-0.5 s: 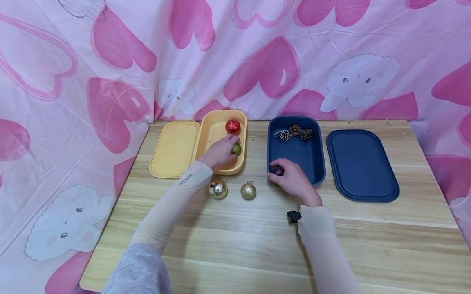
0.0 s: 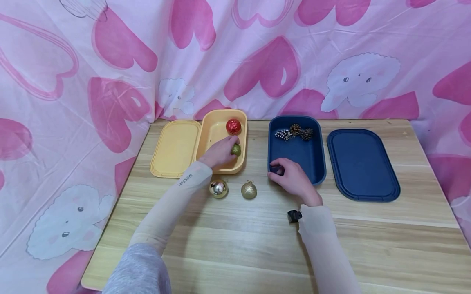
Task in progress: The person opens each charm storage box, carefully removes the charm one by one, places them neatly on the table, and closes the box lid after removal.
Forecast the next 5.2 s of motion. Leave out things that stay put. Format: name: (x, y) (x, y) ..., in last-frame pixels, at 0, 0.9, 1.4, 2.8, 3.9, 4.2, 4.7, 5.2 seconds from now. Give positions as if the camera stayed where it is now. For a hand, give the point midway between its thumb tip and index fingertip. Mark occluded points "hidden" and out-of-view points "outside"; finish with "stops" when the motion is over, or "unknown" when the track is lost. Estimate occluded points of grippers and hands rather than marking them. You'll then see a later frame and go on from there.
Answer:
green glitter bauble: (235, 149) (229, 146) (222, 147) (232, 159) (246, 172) (252, 178) (262, 189) (270, 200)
left hand: (238, 151) (233, 147) (225, 146) (235, 159) (249, 172) (256, 179) (267, 189) (275, 201)
right hand: (270, 170) (270, 170) (270, 170) (272, 168) (321, 152) stops

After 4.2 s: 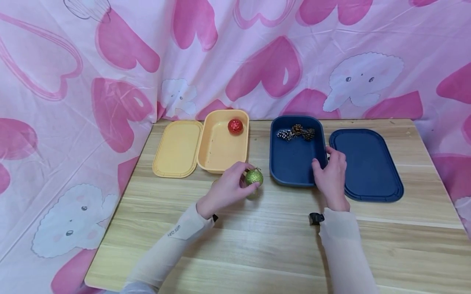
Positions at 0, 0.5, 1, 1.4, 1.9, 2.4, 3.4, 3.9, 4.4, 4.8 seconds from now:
green glitter bauble: (254, 178) (263, 189) (271, 200) (274, 201) (276, 201) (278, 201) (280, 199) (281, 198) (286, 193) (285, 194)
left hand: (258, 179) (269, 189) (276, 201) (278, 202) (280, 201) (282, 201) (284, 200) (285, 198) stops

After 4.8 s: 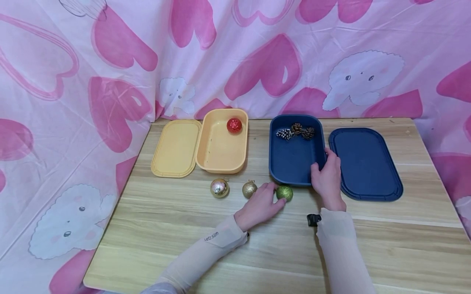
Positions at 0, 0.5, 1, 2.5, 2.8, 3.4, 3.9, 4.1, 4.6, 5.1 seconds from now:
green glitter bauble: (284, 194) (282, 193) (273, 196) stops
left hand: (283, 195) (281, 194) (268, 186) (237, 130) (235, 126) (236, 131) (242, 124) (242, 125) (241, 127) (237, 135)

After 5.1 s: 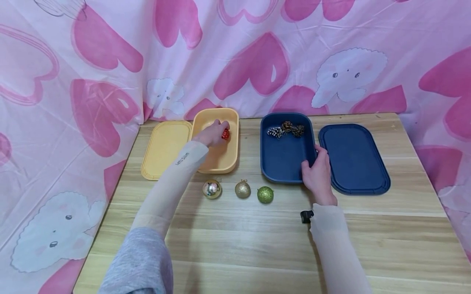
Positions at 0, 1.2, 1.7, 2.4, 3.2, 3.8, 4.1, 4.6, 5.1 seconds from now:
shiny red bauble: (224, 133) (224, 136) (224, 135) (224, 136) (225, 145) (238, 157) (246, 162) (265, 174) (282, 185)
left hand: (228, 135) (226, 137) (226, 135) (227, 136) (230, 145) (241, 158) (248, 163) (269, 176) (285, 188)

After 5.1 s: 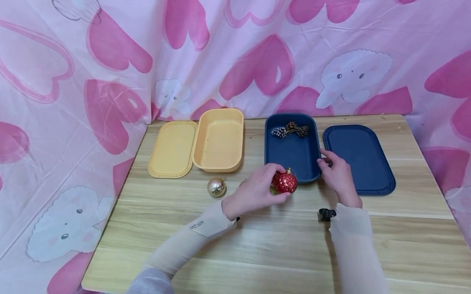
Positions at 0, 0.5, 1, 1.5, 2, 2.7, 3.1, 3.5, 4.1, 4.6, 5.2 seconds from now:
shiny red bauble: (286, 183) (294, 192) (299, 199) (301, 201) (302, 200) (304, 199) (305, 199) (308, 199) (308, 197) (310, 195) (307, 193)
left hand: (288, 186) (298, 195) (303, 202) (305, 204) (305, 203) (307, 200) (307, 202) (308, 202) (307, 201) (306, 200) (301, 197)

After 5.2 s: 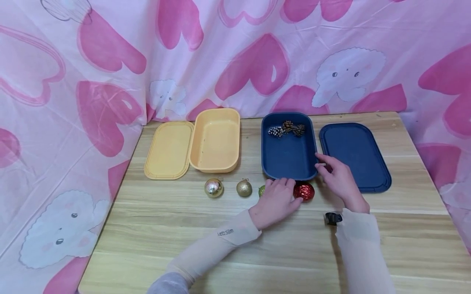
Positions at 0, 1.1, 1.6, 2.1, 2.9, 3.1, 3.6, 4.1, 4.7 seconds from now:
white-tipped pine cone: (276, 131) (276, 131) (276, 131) (276, 131) (276, 131) (274, 132) (274, 137) (272, 146) (274, 148)
left hand: (298, 196) (200, 159) (201, 155) (202, 153) unknown
right hand: (319, 159) (318, 159) (318, 156) (307, 132) (282, 133) (279, 134) (277, 136) (273, 143) (274, 148)

